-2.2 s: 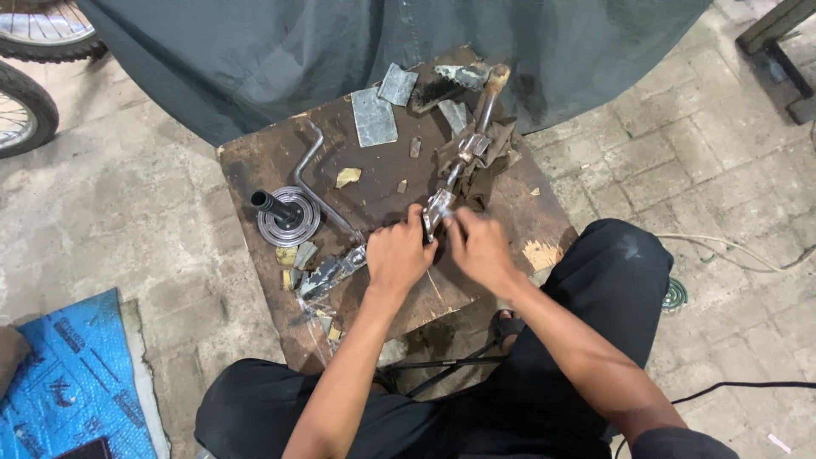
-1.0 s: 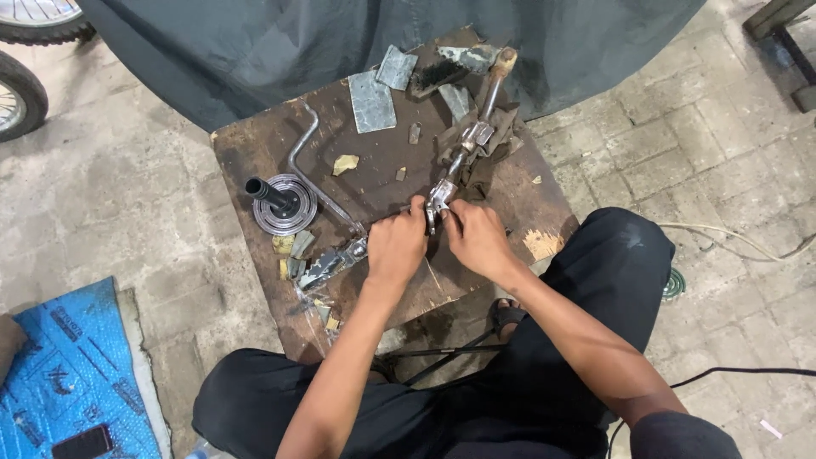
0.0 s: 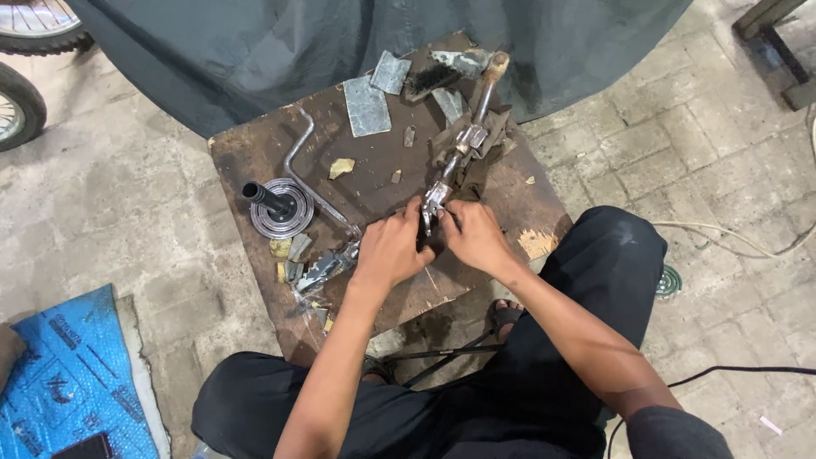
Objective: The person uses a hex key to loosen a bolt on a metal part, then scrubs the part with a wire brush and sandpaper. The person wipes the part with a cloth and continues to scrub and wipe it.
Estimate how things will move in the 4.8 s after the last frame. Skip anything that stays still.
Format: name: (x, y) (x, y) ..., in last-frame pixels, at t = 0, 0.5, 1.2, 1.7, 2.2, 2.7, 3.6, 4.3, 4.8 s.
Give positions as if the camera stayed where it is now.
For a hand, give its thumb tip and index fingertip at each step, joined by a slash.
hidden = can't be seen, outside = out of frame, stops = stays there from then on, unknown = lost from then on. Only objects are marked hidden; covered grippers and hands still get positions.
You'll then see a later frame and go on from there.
metal motorcycle footpeg bar: (432, 201) (433, 203) (433, 199) (436, 200) (432, 202) (434, 207) (433, 215) stops
left hand: (424, 251)/(413, 203) (424, 253)/(413, 202) (454, 268)/(416, 205) (456, 270)/(419, 208) (445, 256)/(412, 205) (432, 239)/(409, 208) (433, 243)/(409, 212) (420, 242)/(410, 212) (416, 240)/(410, 212)

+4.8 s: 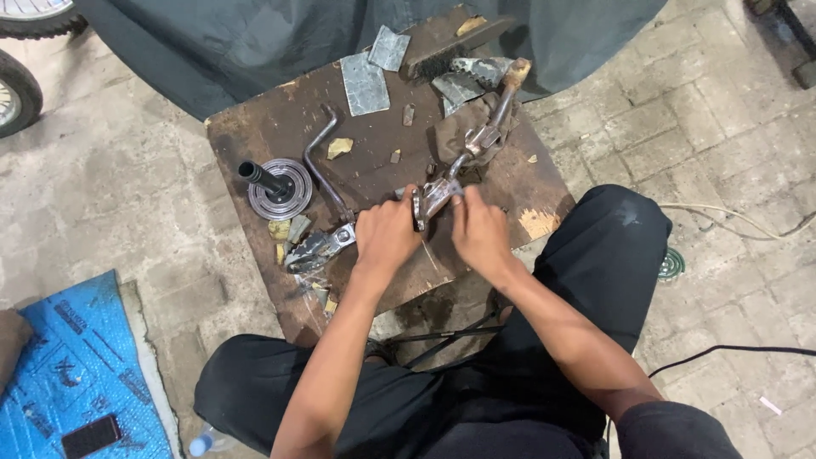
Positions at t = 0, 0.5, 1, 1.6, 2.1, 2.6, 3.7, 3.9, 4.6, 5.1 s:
small flat metal scraper blade: (455, 190) (461, 184) (435, 211) (436, 212) (436, 211) (448, 197) (436, 210) (449, 193) (433, 210) (445, 202)
right hand: (448, 203)/(454, 211) (461, 194)/(462, 204) (437, 220)/(442, 221) (438, 219)/(441, 218) (439, 219)/(440, 218) (453, 204)/(456, 205) (442, 215)/(446, 216) (449, 203)/(454, 202) (436, 222)/(439, 221) (443, 212)/(446, 216)

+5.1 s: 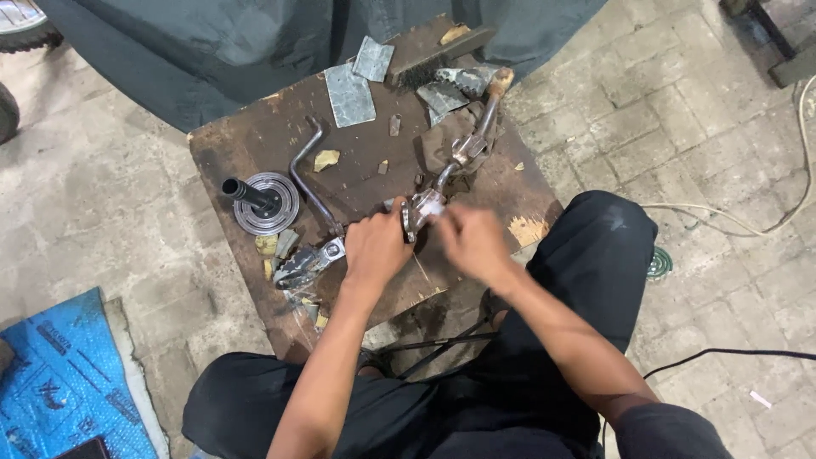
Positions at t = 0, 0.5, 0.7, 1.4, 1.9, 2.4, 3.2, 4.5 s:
right hand: (434, 219)/(438, 223) (436, 221)/(441, 218) (436, 222)/(446, 211) (443, 224)/(451, 209) (442, 228)/(453, 189) (448, 220)/(452, 207) (437, 221)/(454, 238) (440, 217)/(454, 233)

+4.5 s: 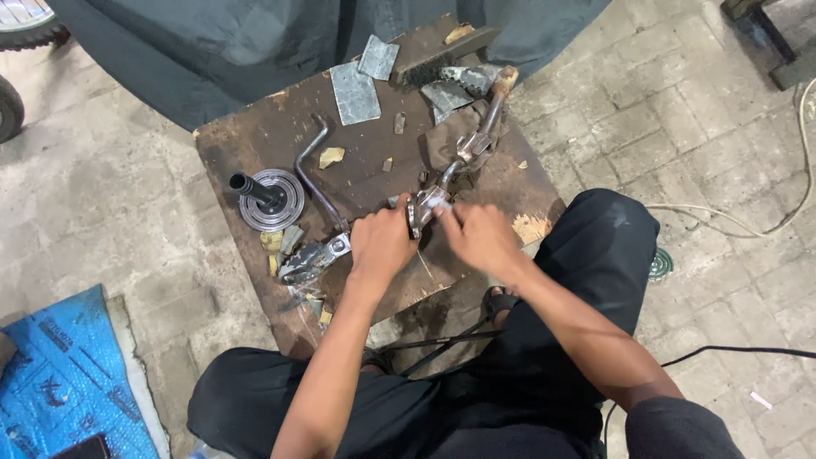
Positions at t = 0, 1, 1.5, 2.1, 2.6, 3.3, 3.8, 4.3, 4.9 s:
small flat metal scraper blade: (439, 203) (431, 221) (440, 212) (438, 211) (440, 208) (443, 206) (440, 199) stops

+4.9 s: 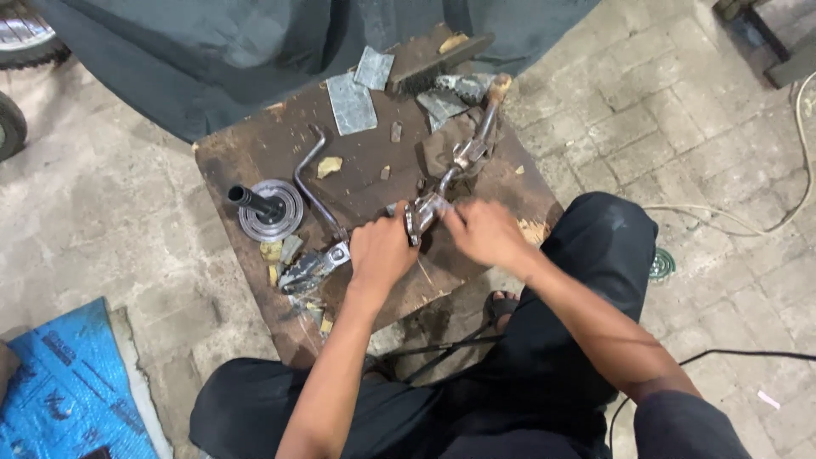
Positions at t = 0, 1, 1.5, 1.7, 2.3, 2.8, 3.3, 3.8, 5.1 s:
small flat metal scraper blade: (442, 204) (439, 211) (443, 202) (454, 198) (451, 192) (449, 202) (452, 201) (455, 197) (470, 189)
right hand: (444, 217)/(463, 237) (445, 217)/(465, 242) (449, 211)/(468, 231) (454, 208)/(470, 230) (454, 199)/(471, 228) (455, 212)/(456, 218) (451, 207)/(454, 202) (458, 202)/(456, 194) (466, 194)/(467, 188)

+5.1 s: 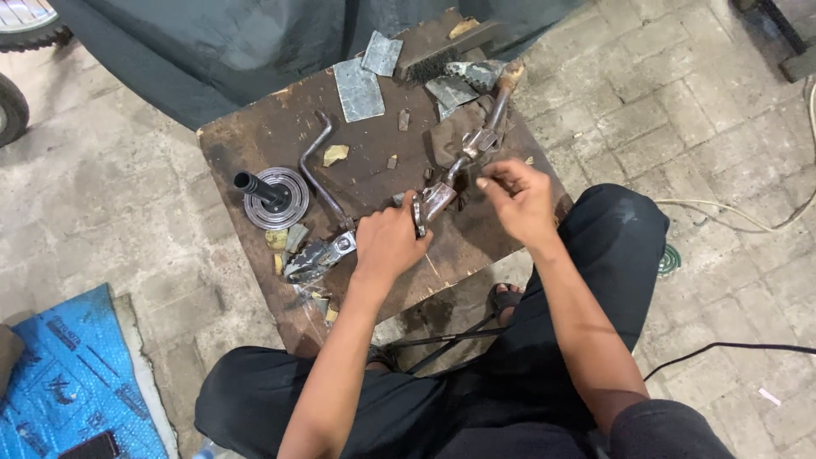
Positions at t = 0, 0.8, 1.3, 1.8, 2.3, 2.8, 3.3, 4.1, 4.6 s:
small flat metal scraper blade: (479, 180) (468, 191) (450, 198) (475, 184) (460, 195) (451, 196) (467, 184) (463, 189) (445, 204)
right hand: (475, 185)/(476, 179) (471, 188)/(469, 184) (457, 199)/(456, 196) (469, 190)/(470, 185) (460, 196)/(459, 191) (457, 198)/(456, 196) (462, 194)/(462, 190) (461, 196)/(459, 193) (448, 208)/(446, 205)

